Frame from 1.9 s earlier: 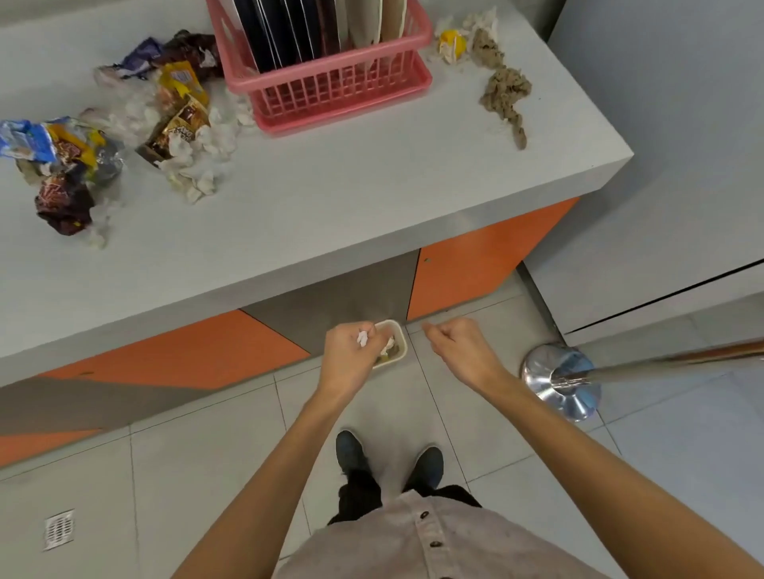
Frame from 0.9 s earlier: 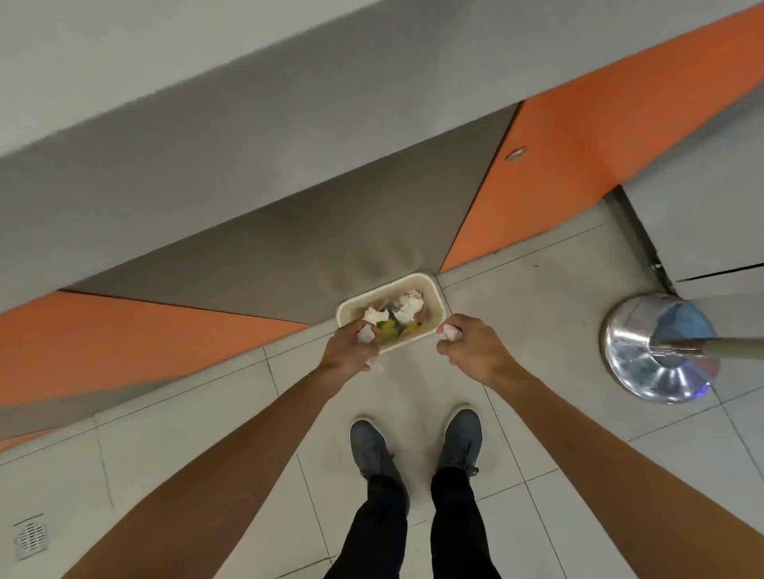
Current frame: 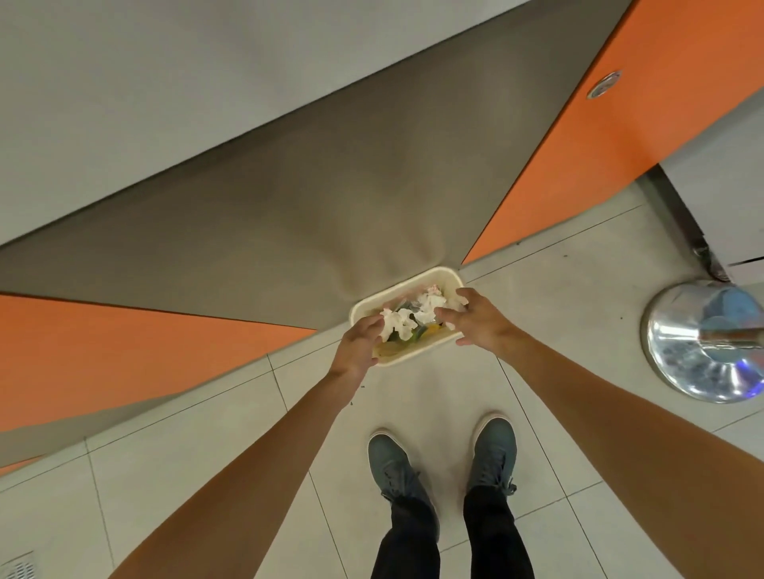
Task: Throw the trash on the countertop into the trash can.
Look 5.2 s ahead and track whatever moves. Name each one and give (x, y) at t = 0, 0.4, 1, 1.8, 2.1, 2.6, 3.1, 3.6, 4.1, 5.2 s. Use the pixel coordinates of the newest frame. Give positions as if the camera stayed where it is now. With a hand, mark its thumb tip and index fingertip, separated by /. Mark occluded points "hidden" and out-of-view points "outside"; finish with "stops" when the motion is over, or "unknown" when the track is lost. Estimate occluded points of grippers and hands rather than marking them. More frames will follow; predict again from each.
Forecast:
crumpled white tissue: (455, 303) (432, 304) hidden hidden hidden hidden hidden hidden hidden hidden
left hand: (381, 324)/(386, 318) (390, 327)/(396, 317) (560, 331)/(547, 275) unknown
right hand: (436, 311)/(449, 297) (438, 318)/(453, 290) (600, 308)/(600, 230) unknown

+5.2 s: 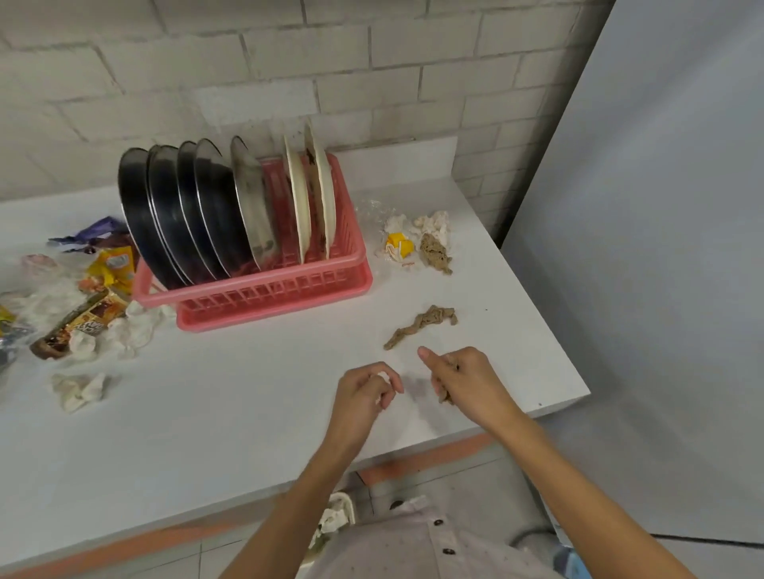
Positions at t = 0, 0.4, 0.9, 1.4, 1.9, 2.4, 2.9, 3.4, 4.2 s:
large crumpled brown paper wad: (445, 388) (460, 526) outside outside (317, 561) (325, 539) (329, 535) (338, 549) (338, 549)
small white tissue scrap: (384, 378) (337, 492) outside outside (267, 549) (268, 532) (278, 536) hidden hidden
left hand: (383, 388)/(397, 395) (403, 492)/(408, 521) outside outside (268, 558)/(275, 553) (277, 539)/(270, 525) (285, 543)/(279, 526) (320, 578)/(326, 565) (409, 533)/(422, 510)
right hand: (421, 347)/(438, 394) (457, 492)/(468, 529) outside outside (312, 570)/(310, 570) (319, 543)/(319, 541) (328, 529)/(344, 525) outside/(347, 564) (457, 549)/(447, 531)

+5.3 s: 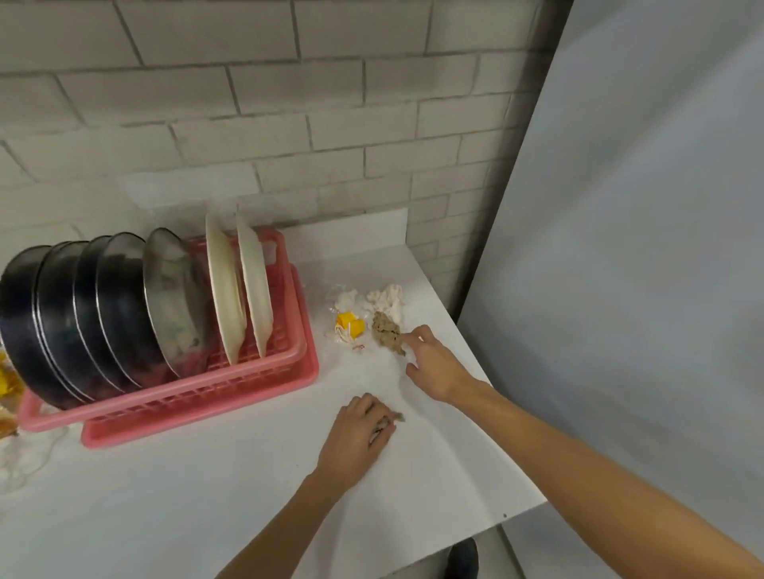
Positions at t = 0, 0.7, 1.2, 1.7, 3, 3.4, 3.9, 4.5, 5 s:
twisted brown paper strip: (382, 425) (367, 426) (361, 422) (361, 419) (359, 415) (360, 419) (368, 492) outside outside
small crumpled brown paper wad: (387, 332) (387, 342) (406, 368) (405, 382) (418, 389) (426, 407) (446, 491) outside outside
left hand: (393, 424)/(395, 422) (381, 406)/(365, 422) (374, 402)/(366, 420) (372, 404)/(374, 404) (366, 402)/(371, 407) (374, 405)/(376, 418) (393, 481)/(381, 525) outside outside
right hand: (413, 363)/(402, 339) (397, 345)/(397, 341) (413, 365)/(420, 359) (406, 397)/(404, 367) (403, 390)/(399, 379) (402, 418)/(414, 418) (408, 470)/(437, 522) outside outside

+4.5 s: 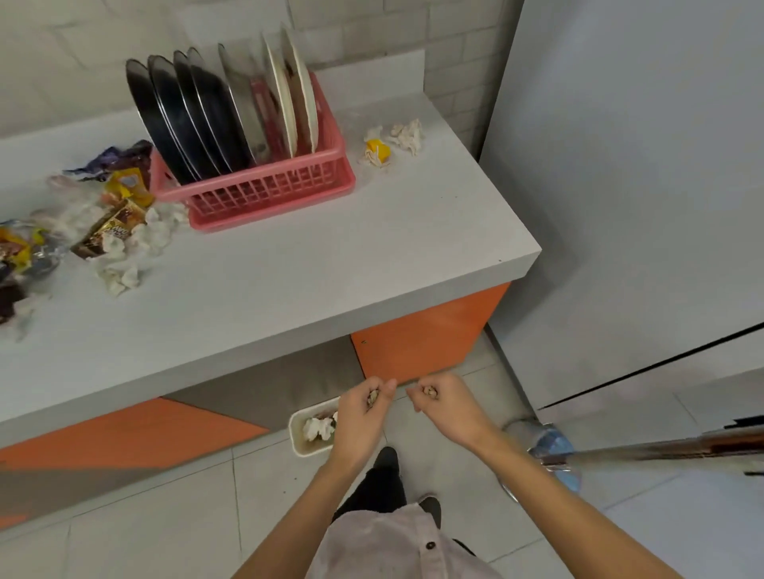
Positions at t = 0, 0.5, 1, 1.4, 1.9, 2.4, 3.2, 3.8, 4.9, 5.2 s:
twisted brown paper strip: (372, 396) (275, 482) (260, 465) (299, 438) (316, 437) hidden hidden hidden hidden hidden
small crumpled brown paper wad: (430, 392) (347, 485) (310, 471) (331, 433) (333, 434) hidden hidden hidden hidden hidden
left hand: (392, 381)/(379, 413) (294, 479)/(295, 478) (272, 462)/(277, 466) (303, 444)/(312, 438) (312, 438)/(320, 425) (326, 432)/(331, 421) (424, 356)/(429, 321) (410, 262)/(424, 237) (383, 122)/(388, 113) (387, 127)/(387, 120)
right hand: (410, 388)/(424, 414) (329, 487)/(346, 506) (298, 477)/(305, 477) (336, 447)/(330, 434) (335, 443)/(332, 411) (335, 443)/(340, 408) (458, 371)/(460, 314) (453, 258)/(447, 232) (439, 133)/(438, 125) (442, 129)/(439, 116)

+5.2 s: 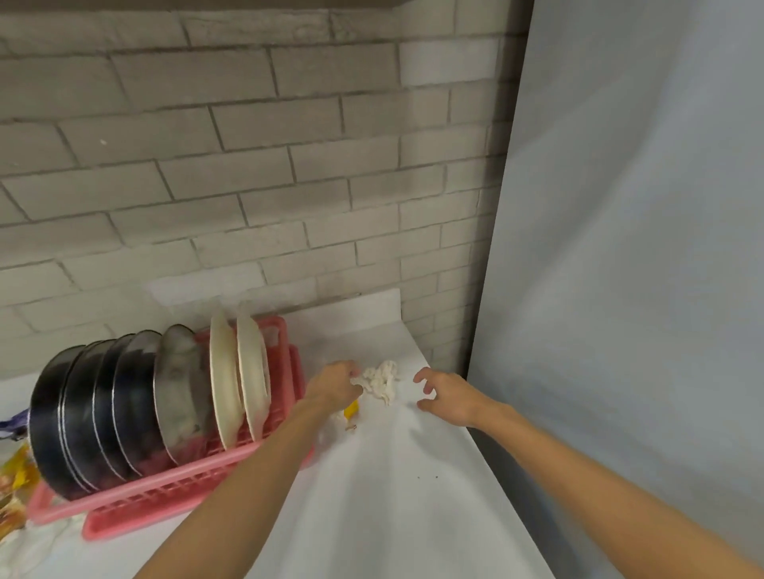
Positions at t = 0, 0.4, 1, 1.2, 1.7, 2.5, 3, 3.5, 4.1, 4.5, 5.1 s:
crumpled yellow wrapper: (351, 409) (351, 409) (345, 412) (349, 410) (351, 426) (341, 501) outside outside outside outside outside
crumpled white tissue: (381, 380) (381, 380) (379, 380) (388, 388) (391, 396) (376, 504) outside outside outside outside outside
left hand: (357, 389)/(358, 375) (355, 418)/(352, 399) (358, 420)/(344, 404) (362, 417)/(349, 393) (369, 433)/(357, 410) (352, 516)/(344, 493) outside outside outside outside outside
right hand: (417, 402)/(414, 380) (400, 394)/(397, 367) (389, 385)/(385, 370) (403, 393)/(403, 387) (395, 400)/(392, 401) (351, 483)/(361, 500) outside outside outside outside outside

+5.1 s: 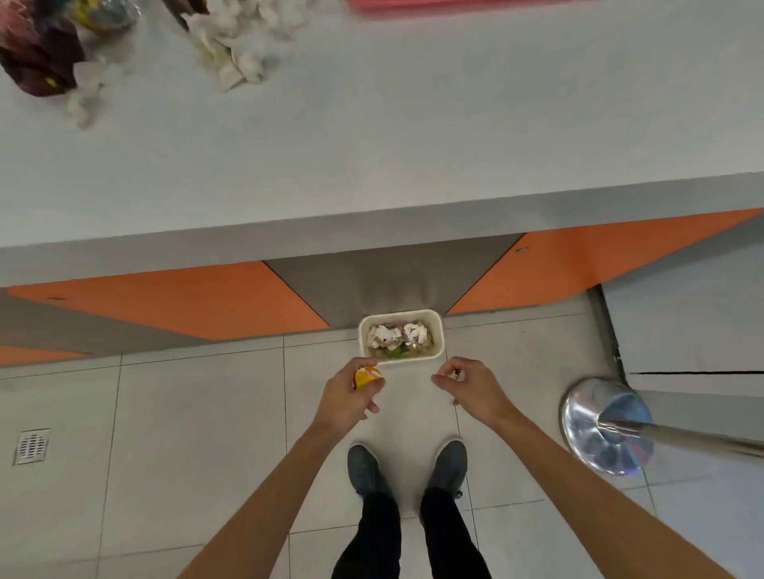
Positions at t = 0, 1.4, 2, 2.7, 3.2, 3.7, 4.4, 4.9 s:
crumpled yellow wrapper: (366, 377) (388, 339) stops
crumpled white tissue: (457, 375) (419, 345) (417, 338) (417, 338) (417, 338) hidden hidden hidden
left hand: (380, 382)/(379, 367) (381, 363)/(380, 353) (396, 354)/(398, 346) (405, 479)/(422, 480) (516, 515)/(538, 508) (750, 473)/outside outside outside
right hand: (433, 379)/(440, 384) (408, 332)/(416, 330) (416, 342)/(413, 341) (438, 469)/(429, 468) (563, 535)/(548, 507) outside outside outside

